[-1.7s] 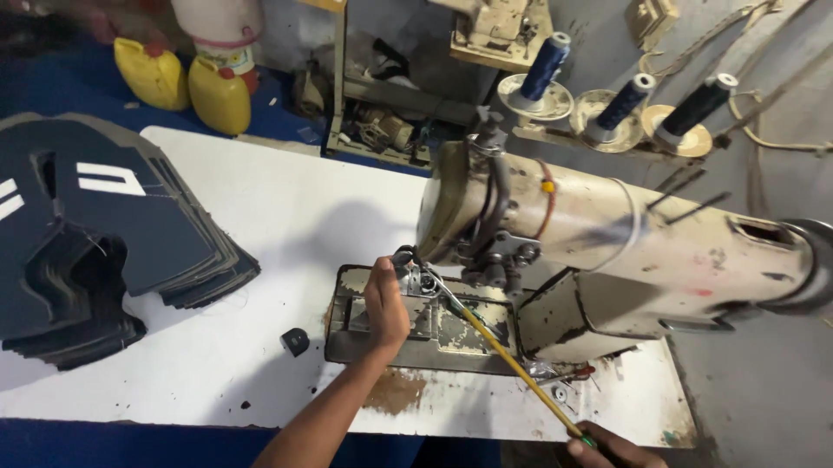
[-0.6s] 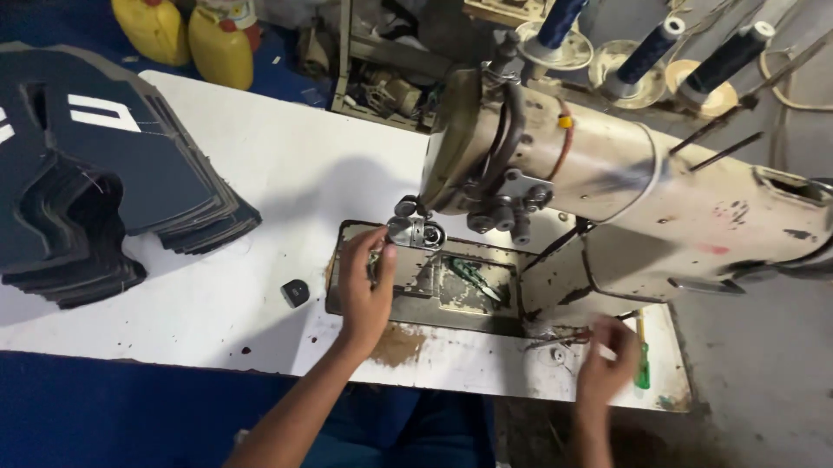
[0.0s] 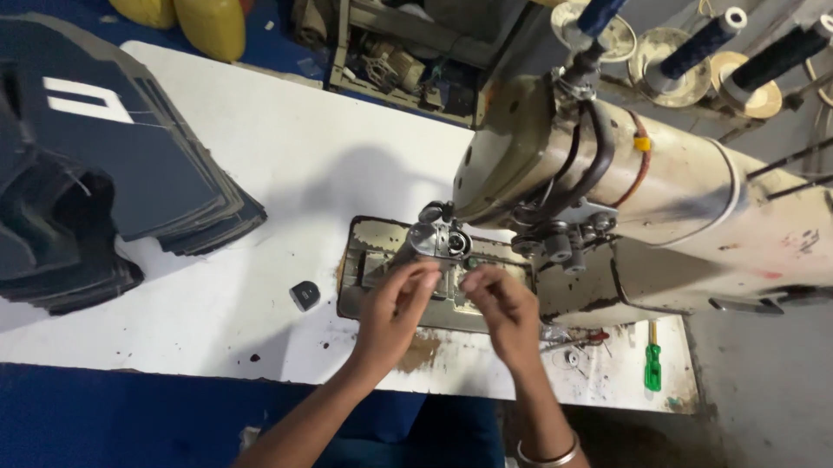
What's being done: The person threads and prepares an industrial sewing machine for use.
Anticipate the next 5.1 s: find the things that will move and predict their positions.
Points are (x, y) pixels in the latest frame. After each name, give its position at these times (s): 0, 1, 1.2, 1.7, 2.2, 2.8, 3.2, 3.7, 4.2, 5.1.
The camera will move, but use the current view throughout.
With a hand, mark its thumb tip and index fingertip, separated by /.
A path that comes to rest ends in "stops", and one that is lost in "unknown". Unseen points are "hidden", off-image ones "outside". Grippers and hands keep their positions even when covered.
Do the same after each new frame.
green thread snips: (471, 265) (508, 300) (520, 340) (453, 368) (475, 341) (466, 296) stops
thin dark sewing thread: (449, 270) (423, 356) (422, 350) (429, 355) (415, 337) (443, 285) (440, 231) stops
left hand: (427, 279)/(430, 266) (415, 359)/(418, 353) (419, 362)/(423, 355) (421, 361)/(422, 352) (406, 348)/(411, 340) (430, 307)/(428, 306) (425, 238)/(425, 226) stops
right hand: (472, 281)/(470, 276) (506, 311)/(516, 299) (513, 351)/(513, 331) (452, 383)/(456, 356) (464, 348)/(475, 324) (464, 292)/(461, 280) (460, 242)/(458, 230) (452, 239)/(450, 231) stops

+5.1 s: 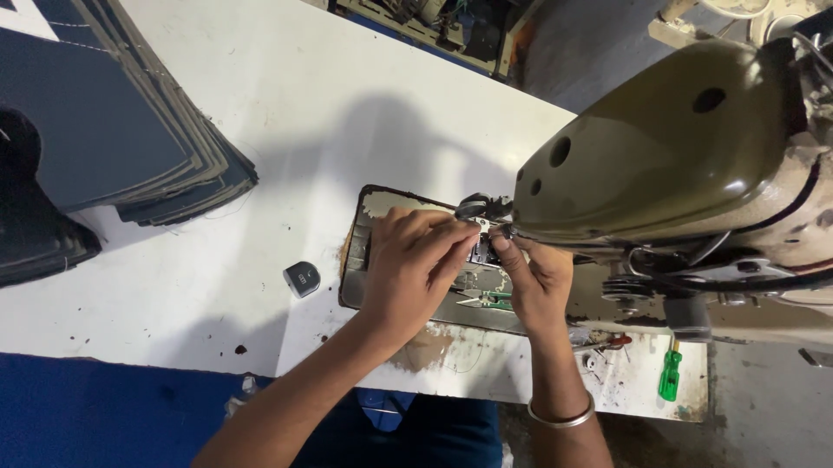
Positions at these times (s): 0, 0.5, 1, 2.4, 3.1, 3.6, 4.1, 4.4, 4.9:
green thread snips: (491, 300) (491, 300) (491, 300) (530, 332) (660, 330) (655, 330) (653, 379) (629, 395) (648, 397)
thin dark sewing thread: (483, 230) (488, 230) (450, 257) hidden hidden hidden (559, 331) hidden hidden
left hand: (472, 244)/(472, 227) (475, 243)/(479, 227) (393, 281)/(398, 277) (449, 362)/(446, 336) (406, 332)/(400, 316) (425, 329)/(423, 314) (540, 356)/(538, 327) (511, 353)/(513, 331) (476, 360)/(483, 343)
right hand: (495, 242)/(496, 231) (494, 243)/(495, 233) (517, 254)/(530, 248) (528, 342)/(533, 331) (605, 303)/(590, 269) (598, 303)/(595, 300) (678, 376)/(613, 318) (643, 390)/(599, 328) (654, 378)/(630, 311)

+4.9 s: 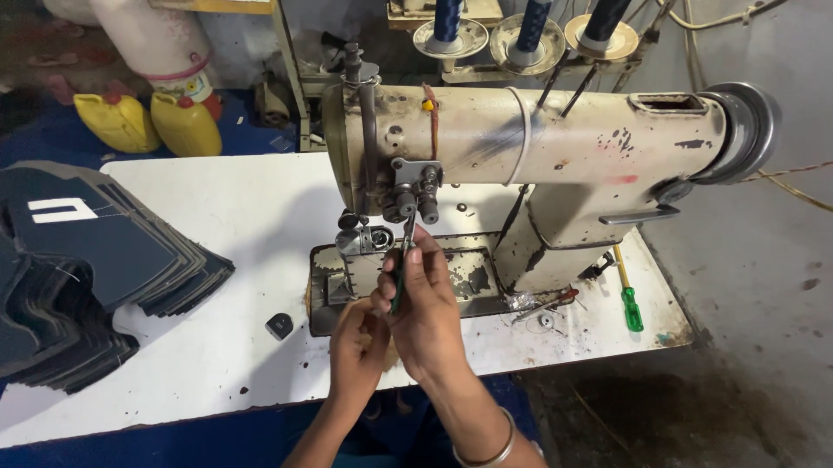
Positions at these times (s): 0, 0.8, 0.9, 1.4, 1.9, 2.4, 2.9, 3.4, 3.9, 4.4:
green thread snips: (404, 260) (407, 246) (413, 253) (449, 294) (452, 297) (477, 288) (477, 288) (477, 288) (477, 288) (454, 288)
thin dark sewing thread: hidden hidden hidden (416, 240) (404, 231) (399, 280) (411, 268) (397, 272) (396, 297) hidden
left hand: (384, 320)/(382, 306) (382, 321)/(382, 311) (382, 321)/(382, 310) (415, 259)/(410, 237) (397, 241)/(403, 231) (398, 304)/(399, 295) (394, 272)/(406, 256) (392, 291)/(401, 277) (383, 320)/(389, 309) (365, 323)/(373, 307)
right hand: (417, 253)/(408, 228) (421, 246)/(413, 226) (432, 258)/(418, 237) (448, 290)/(440, 291) (439, 301)/(460, 283) (419, 268)/(406, 252) (428, 312)/(418, 288) (408, 270)/(400, 261) (421, 283)/(412, 273) (452, 289)/(458, 277)

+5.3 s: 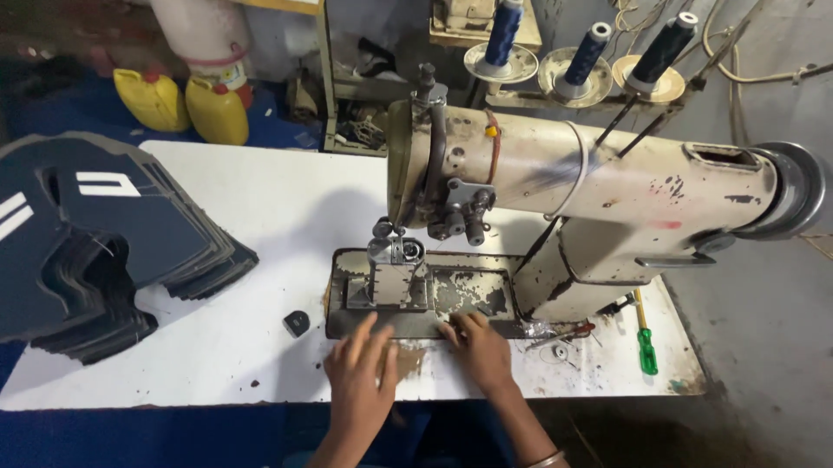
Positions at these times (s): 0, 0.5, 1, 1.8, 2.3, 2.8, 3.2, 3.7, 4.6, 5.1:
green thread snips: (456, 330) (463, 337) (475, 347) stops
thin dark sewing thread: hidden (433, 305) (434, 283) (469, 239) (466, 242) (454, 244) (445, 242) (439, 255) (433, 273) (535, 269)
left hand: (392, 355)/(389, 325) (440, 309)/(443, 305) (410, 287)/(415, 279) (446, 247)/(450, 237) (444, 247)/(447, 240) (445, 254)/(445, 239) (431, 253)/(427, 244) (415, 276)/(417, 284) (426, 312)/(436, 304) (470, 248)/(499, 258)
right hand: (442, 330)/(449, 321) (457, 329)/(442, 314) (464, 289)/(461, 279) (482, 245)/(487, 233) (477, 249)/(481, 237) (461, 251)/(466, 239) (459, 252)/(466, 238) (463, 246)/(456, 243) (465, 250)/(445, 234) (664, 339)/(636, 352)

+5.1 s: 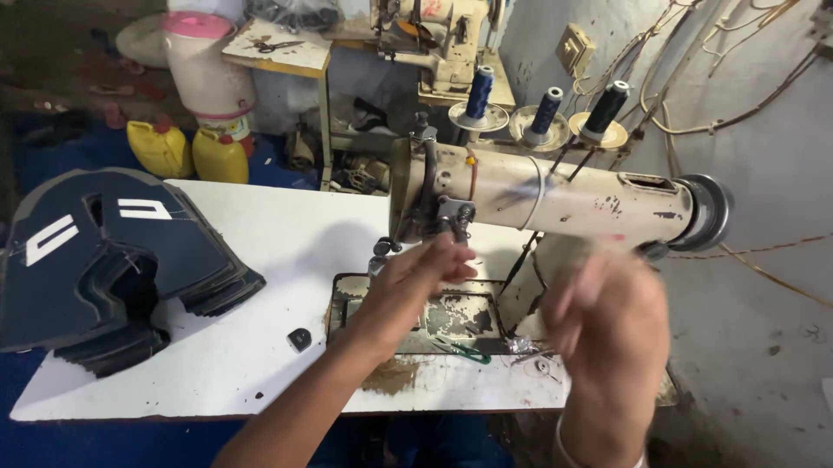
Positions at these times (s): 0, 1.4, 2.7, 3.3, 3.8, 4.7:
green thread snips: (463, 351) (424, 356) (444, 328) stops
thin dark sewing thread: (501, 255) (395, 329) (411, 242) stops
left hand: (451, 242)/(474, 254) (379, 331)/(386, 325) (397, 240)/(409, 223) (396, 232)/(401, 223) (393, 238)/(402, 222) (411, 237)/(421, 219)
right hand: (592, 294)/(575, 307) (416, 361)/(423, 348) (412, 247)/(403, 246) (412, 245)/(405, 249) (406, 247)/(397, 248) (407, 246)/(397, 241)

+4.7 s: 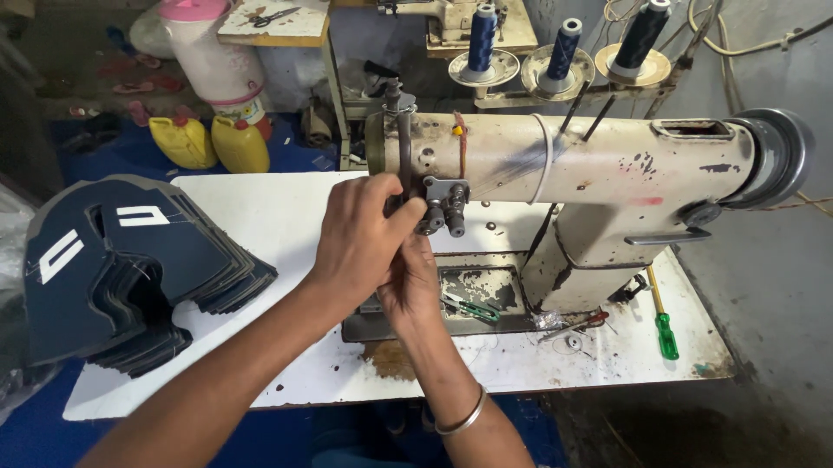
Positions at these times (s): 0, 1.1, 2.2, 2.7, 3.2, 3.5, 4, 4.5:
metal sewing machine handwheel: (773, 159) (764, 155) (706, 162) stops
thin dark sewing thread: (416, 231) (371, 260) (434, 239) (425, 235) (430, 236) stops
left hand: (405, 226)/(414, 205) (371, 276)/(369, 279) (424, 223)/(425, 214) (413, 229)/(412, 218) (413, 239)/(415, 228) (408, 241)/(412, 231) (419, 232)/(425, 225) (415, 238)/(421, 232)
right hand: (410, 233)/(400, 228) (767, 112)/(777, 123) (474, 267)/(459, 263) (471, 247)/(450, 249) (487, 240)/(470, 254) (502, 229)/(485, 244) (486, 236)/(466, 246) (484, 239)/(468, 249)

